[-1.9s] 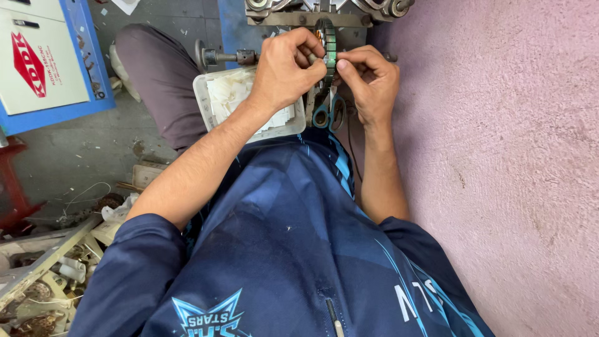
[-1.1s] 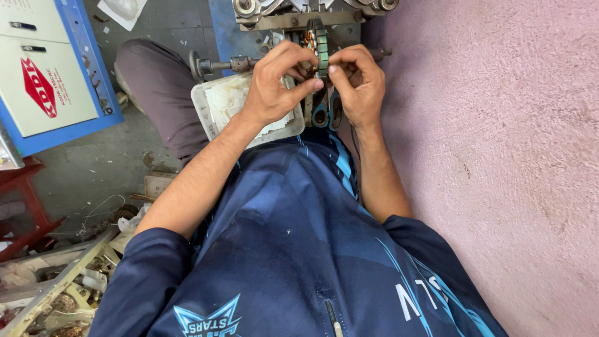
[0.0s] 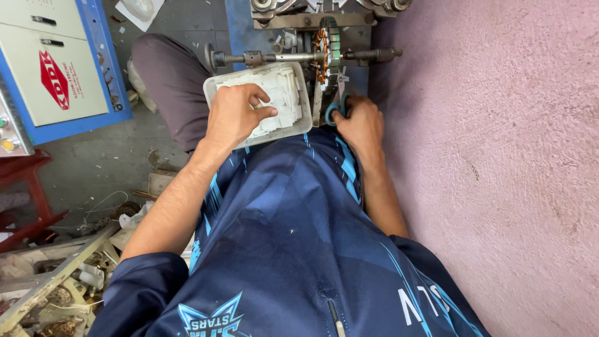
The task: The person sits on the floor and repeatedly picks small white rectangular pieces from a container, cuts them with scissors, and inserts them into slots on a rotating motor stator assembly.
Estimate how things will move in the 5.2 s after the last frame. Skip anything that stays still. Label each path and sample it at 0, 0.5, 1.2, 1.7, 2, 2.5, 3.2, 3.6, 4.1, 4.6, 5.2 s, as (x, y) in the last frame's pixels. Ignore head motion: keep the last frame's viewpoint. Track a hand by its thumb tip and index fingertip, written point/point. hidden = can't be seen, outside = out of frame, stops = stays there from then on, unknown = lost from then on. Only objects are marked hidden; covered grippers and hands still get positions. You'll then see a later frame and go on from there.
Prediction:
blue-handled scissors: (340, 96) (370, 130) (323, 122) (314, 119) (316, 122) (343, 136) (329, 101) stops
small white insulation paper piece: hidden (265, 99) (278, 59) (282, 41) (282, 42) (278, 56) (316, 87) (333, 101) (335, 101) (335, 104) (347, 54)
left hand: (274, 112)/(265, 101) (265, 90)/(264, 88) (286, 61)/(270, 14) (282, 45)/(276, 33) (281, 46)/(275, 34) (284, 60)/(280, 41) (308, 83)/(309, 90) (325, 99)/(329, 97) (328, 106)/(327, 97) (328, 112)/(327, 107) (337, 74)/(329, 42)
right hand: (335, 112)/(347, 103) (374, 158)/(367, 147) (313, 162)/(314, 139) (302, 159)/(307, 141) (304, 160)/(309, 144) (349, 165)/(355, 151) (331, 106)/(335, 96) (341, 106)/(346, 101) (343, 100)/(346, 97) (339, 107)/(341, 104) (348, 60)/(354, 46)

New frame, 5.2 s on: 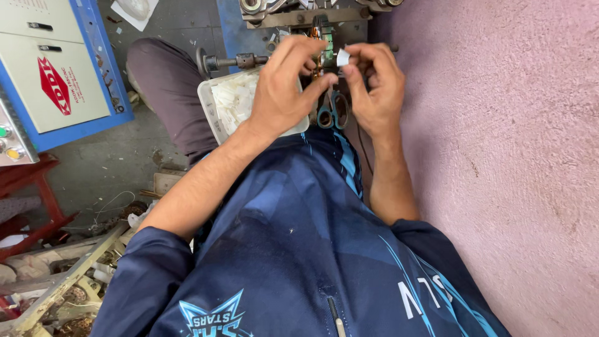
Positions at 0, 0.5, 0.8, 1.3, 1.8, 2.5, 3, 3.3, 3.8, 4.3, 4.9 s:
small white insulation paper piece: (343, 58) (329, 49) (328, 54) (328, 56) (326, 58) (328, 55) (326, 51) (326, 50) (325, 51) (330, 56) (355, 99)
left hand: (332, 79)/(323, 48) (322, 68)/(317, 45) (321, 72)/(316, 50) (313, 59)/(315, 52) (311, 62)/(305, 57) (313, 55)/(310, 50) (311, 49)/(310, 49) (309, 48)/(308, 50) (310, 53)/(309, 47) (317, 56)/(312, 56) (352, 101)/(351, 97)
right hand: (344, 64)/(349, 49) (335, 49)/(334, 43) (332, 54)/(333, 47) (331, 57)/(332, 51) (330, 60)/(330, 53) (331, 55)/(332, 51) (329, 50)/(329, 50) (329, 48)/(330, 49) (329, 49)/(329, 45) (333, 60)/(337, 54) (361, 91)/(362, 89)

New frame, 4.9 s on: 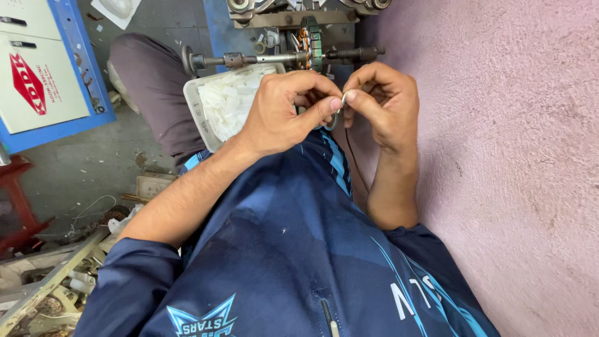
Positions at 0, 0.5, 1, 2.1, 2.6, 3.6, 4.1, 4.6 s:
blue-handled scissors: (331, 122) (331, 122) (331, 122) (378, 153) (308, 159) (307, 163) stops
small white insulation paper piece: (343, 99) (330, 113) (323, 112) (284, 87) (268, 85) (267, 87) (268, 95) (266, 93)
left hand: (339, 102)/(339, 98) (326, 114)/(322, 105) (320, 106)/(316, 103) (276, 91)/(273, 82) (265, 90)/(262, 72) (263, 91)/(262, 68) (265, 98)/(262, 82) (264, 95)/(259, 85)
right hand: (349, 91)/(350, 89) (330, 113)/(335, 107) (334, 112)/(341, 109) (362, 203)/(351, 173) (307, 208)/(299, 183) (312, 211)/(302, 187) (320, 217)/(306, 194) (316, 216)/(307, 193)

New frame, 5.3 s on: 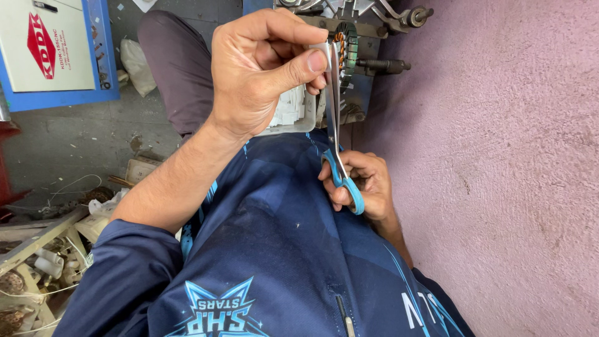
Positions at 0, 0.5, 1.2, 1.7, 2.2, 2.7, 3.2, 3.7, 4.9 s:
blue-handled scissors: (334, 143) (333, 144) (337, 145) (350, 123) (342, 107) stops
green motor stator with copper windings: (346, 57) (346, 57) (346, 57) (346, 57) (346, 57) (346, 57) (346, 57) (346, 57) (351, 41)
small white insulation paper piece: (321, 56) (319, 59) (320, 65) (320, 70) (345, 86) (351, 95) (365, 101) (363, 105) (355, 50)
left hand: (318, 58)/(315, 45) (312, 60)/(313, 48) (311, 63)/(312, 51) (317, 75)/(313, 54) (335, 87)/(338, 74) (342, 96)/(340, 88) (350, 101)/(360, 95) (359, 106)/(360, 97) (345, 64)/(345, 37)
right hand: (333, 192)/(324, 175) (331, 192)/(325, 178) (333, 190)/(330, 175) (346, 142)/(358, 128) (350, 107)/(361, 97) (349, 88)/(360, 87) (377, 100)/(384, 96) (365, 108)/(371, 102) (358, 49)/(359, 42)

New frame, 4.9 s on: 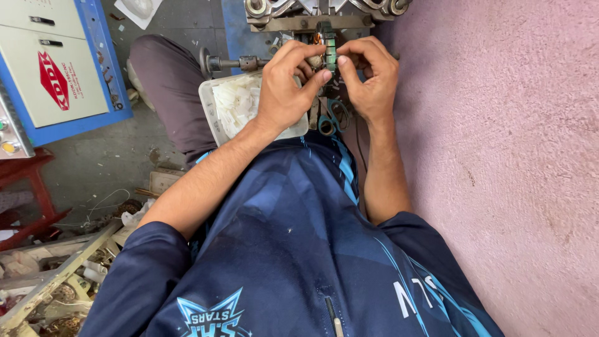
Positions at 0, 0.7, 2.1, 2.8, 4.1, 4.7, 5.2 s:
blue-handled scissors: (327, 107) (327, 107) (327, 107) hidden (329, 108) (380, 148) (318, 168)
green motor stator with copper windings: (328, 54) (326, 58) (318, 72) stops
small white insulation paper piece: hidden hidden hidden (276, 104) (289, 115) (270, 107) (270, 94)
left hand: (328, 75)/(324, 48) (319, 65)/(321, 53) (261, 121)/(262, 108) (271, 110)/(275, 108) (287, 116)/(289, 99) (265, 109)/(262, 91) (267, 97)/(263, 84)
right hand: (341, 56)/(341, 49) (340, 58)/(343, 50) (336, 121)/(339, 113) (281, 113)/(279, 107) (331, 127)/(340, 112) (371, 197)/(367, 174) (318, 224)/(310, 194)

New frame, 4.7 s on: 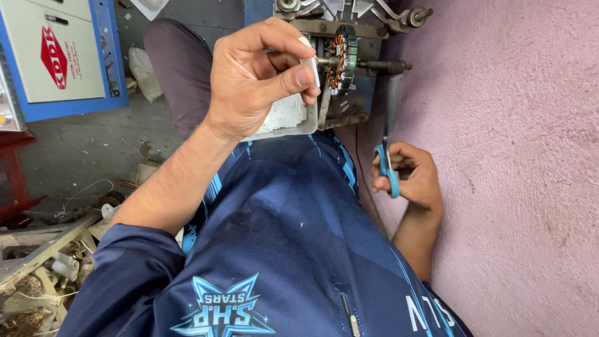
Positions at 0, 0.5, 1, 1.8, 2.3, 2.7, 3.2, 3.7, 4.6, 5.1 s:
blue-handled scissors: (387, 142) (332, 149) (331, 149) (333, 152) (333, 153) (334, 154) (339, 151) (349, 109) (347, 127) (347, 127)
small white insulation paper piece: (312, 72) (313, 61) (311, 62) (314, 67) (313, 70) (311, 73) (308, 75) (331, 85) (348, 108) (358, 111)
left hand: (307, 73)/(307, 57) (311, 62)/(307, 50) (309, 64)/(306, 52) (309, 66)/(307, 54) (307, 68)/(305, 58) (304, 70)/(302, 60) (303, 72)/(304, 60) (324, 93)/(319, 74) (339, 112)/(337, 103) (345, 117)/(349, 104)
right hand: (376, 186)/(372, 165) (332, 198)/(322, 175) (329, 197)/(321, 175) (331, 203)/(323, 181) (330, 203)/(325, 182) (329, 200)/(326, 182) (333, 196)/(333, 176) (350, 125)/(356, 109) (346, 97)/(356, 99) (365, 106)/(371, 102)

